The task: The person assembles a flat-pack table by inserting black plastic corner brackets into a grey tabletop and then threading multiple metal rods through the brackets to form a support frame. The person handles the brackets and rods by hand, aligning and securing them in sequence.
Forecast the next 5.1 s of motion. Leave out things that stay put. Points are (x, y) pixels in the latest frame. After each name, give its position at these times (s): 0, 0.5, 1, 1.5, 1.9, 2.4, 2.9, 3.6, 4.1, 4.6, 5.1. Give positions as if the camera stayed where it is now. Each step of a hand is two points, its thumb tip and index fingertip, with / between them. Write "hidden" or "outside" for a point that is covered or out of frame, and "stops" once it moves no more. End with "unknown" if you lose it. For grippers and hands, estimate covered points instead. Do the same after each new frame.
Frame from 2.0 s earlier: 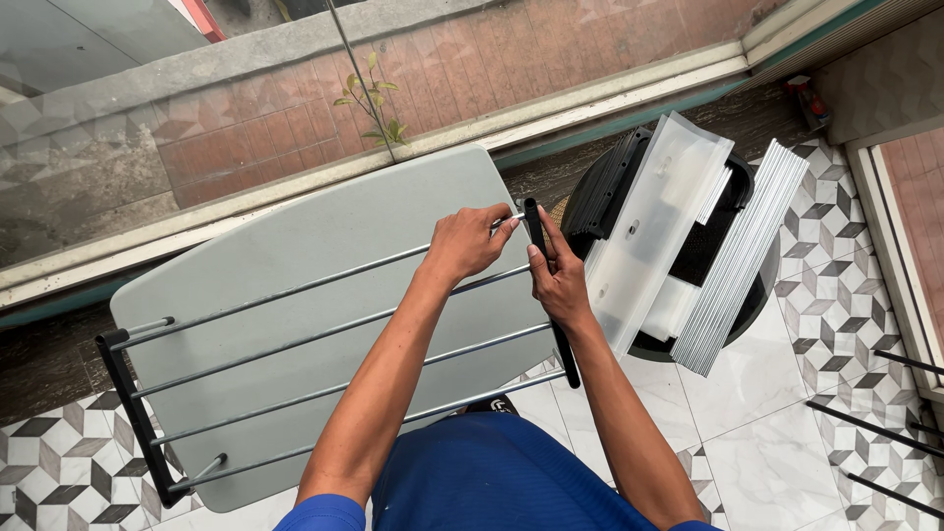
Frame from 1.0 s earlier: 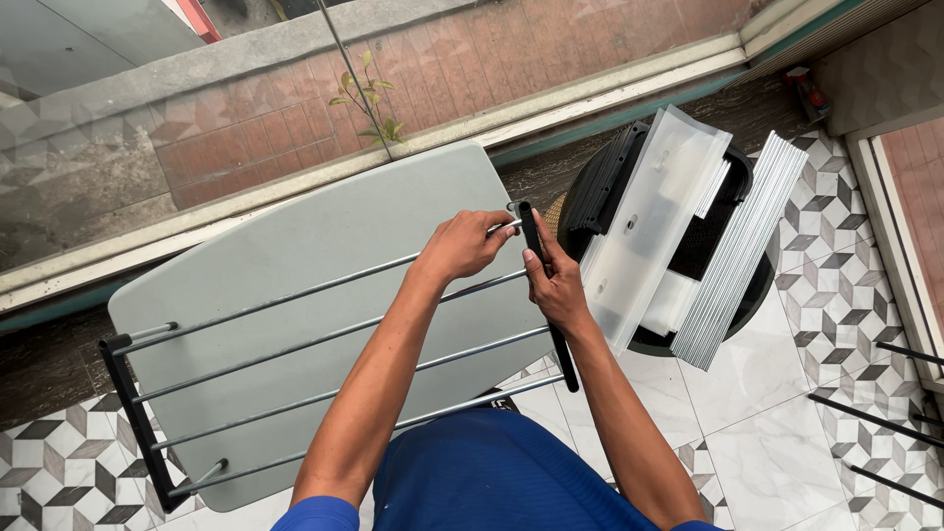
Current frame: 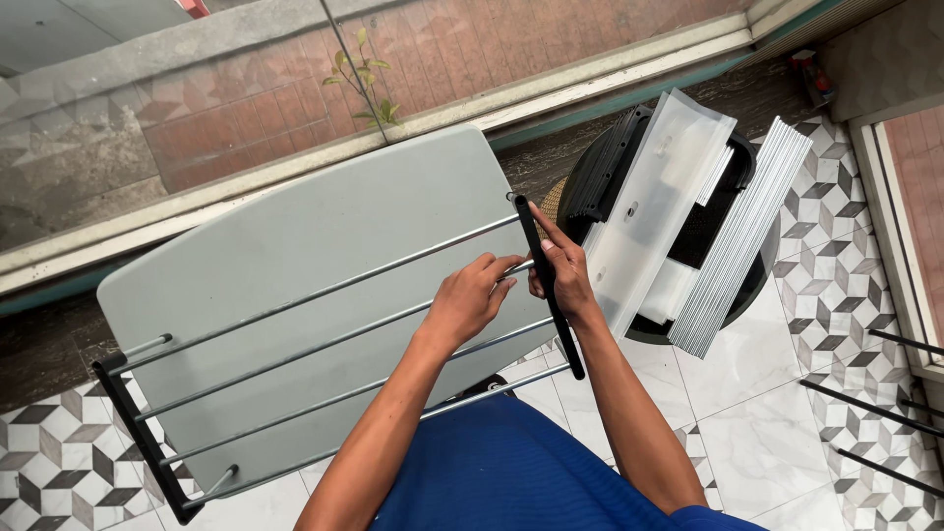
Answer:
metal rod rack with black end brackets: (351, 361) (357, 366) (357, 364) (352, 368) (341, 368) (294, 360) (330, 393) (335, 366) (353, 374) (326, 376) outside
left hand: (512, 286)/(519, 263) (514, 281)/(527, 265) (514, 279)/(525, 268) (518, 282)/(522, 277) (521, 280)/(525, 272) (508, 287)/(516, 282) (523, 305)/(536, 284) (498, 305)/(484, 298) (515, 193)/(485, 175) (162, 22)/(243, 128) unknown
right hand: (544, 241)/(533, 205) (542, 240)/(532, 207) (540, 238)/(532, 204) (541, 244)/(532, 202) (542, 245)/(533, 206) (555, 243)/(547, 202) (547, 268)/(538, 214) (531, 278)/(536, 215) (533, 255)/(529, 187) (636, 262)/(634, 190) (527, 343)/(534, 277)

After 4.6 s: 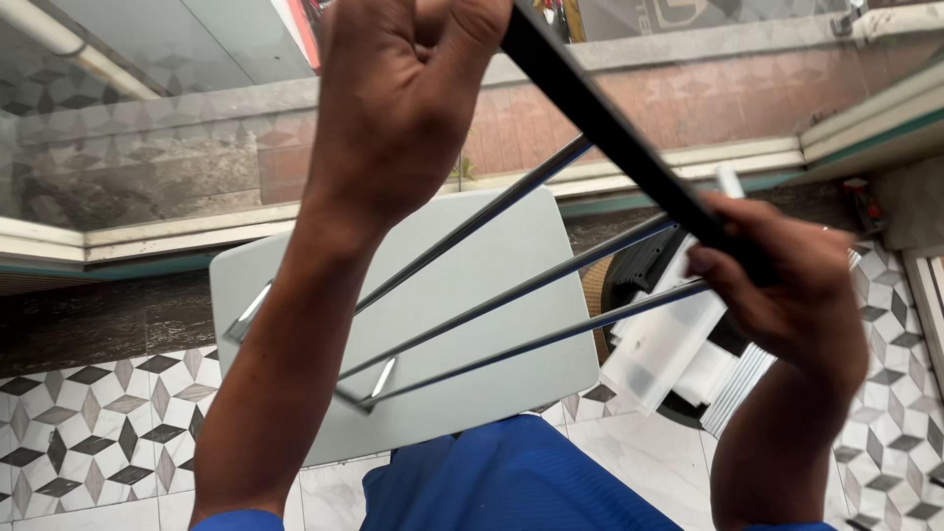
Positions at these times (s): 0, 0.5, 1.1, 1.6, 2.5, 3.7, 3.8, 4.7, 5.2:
metal rod rack with black end brackets: (443, 273) (394, 313) (344, 228) (313, 234) (327, 278) (440, 173) (458, 182) (408, 272) (410, 275)
left hand: outside/(475, 68) (44, 153)/(90, 140) outside outside (177, 44)/outside (195, 260)/(190, 245) (235, 273)/(224, 264) (234, 311)/(243, 304) (233, 310)/(240, 305)
right hand: (689, 252)/(696, 196) (637, 212)/(643, 183) (435, 27)/(459, 80) (440, 94)/(458, 122) (386, 125)/(421, 148) (699, 76)/(699, 103) (734, 105)/(723, 137) (592, 260)/(584, 256) (590, 249)/(582, 247)

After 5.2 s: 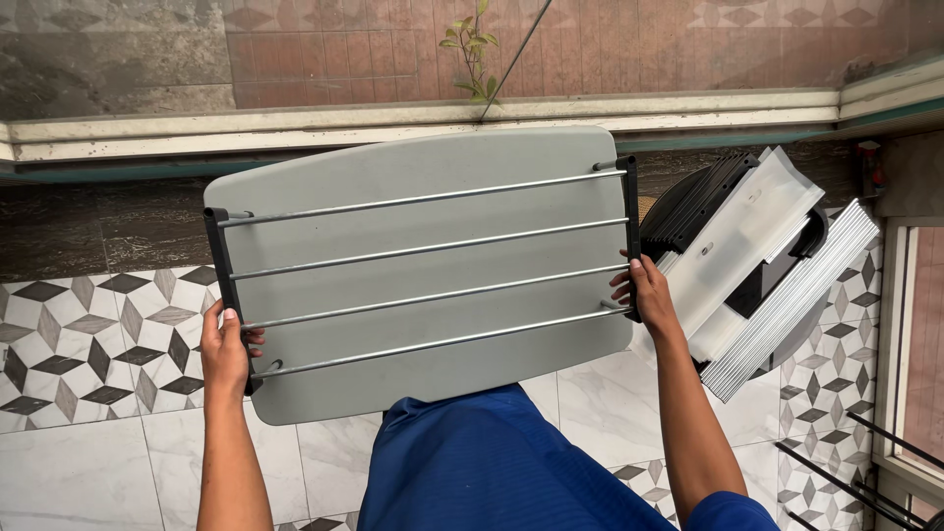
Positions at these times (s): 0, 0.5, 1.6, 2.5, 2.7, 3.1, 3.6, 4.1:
metal rod rack with black end brackets: (435, 274) (428, 264) (431, 264) (422, 261) (420, 259) (434, 264) (448, 277) (448, 277)
left hand: (229, 307)/(233, 298) (210, 282)/(237, 281) (210, 281)/(238, 294) (235, 273)/(208, 243) (235, 271)/(210, 240) (229, 284)/(198, 251) (346, 417)/(335, 382) (493, 471)/(510, 449)
right hand: (636, 258)/(621, 251) (640, 165)/(622, 173) (623, 151)/(612, 183) (611, 214)/(629, 182) (608, 212)/(628, 178) (634, 227)/(659, 191) (568, 397)/(590, 363) (573, 487)/(580, 454)

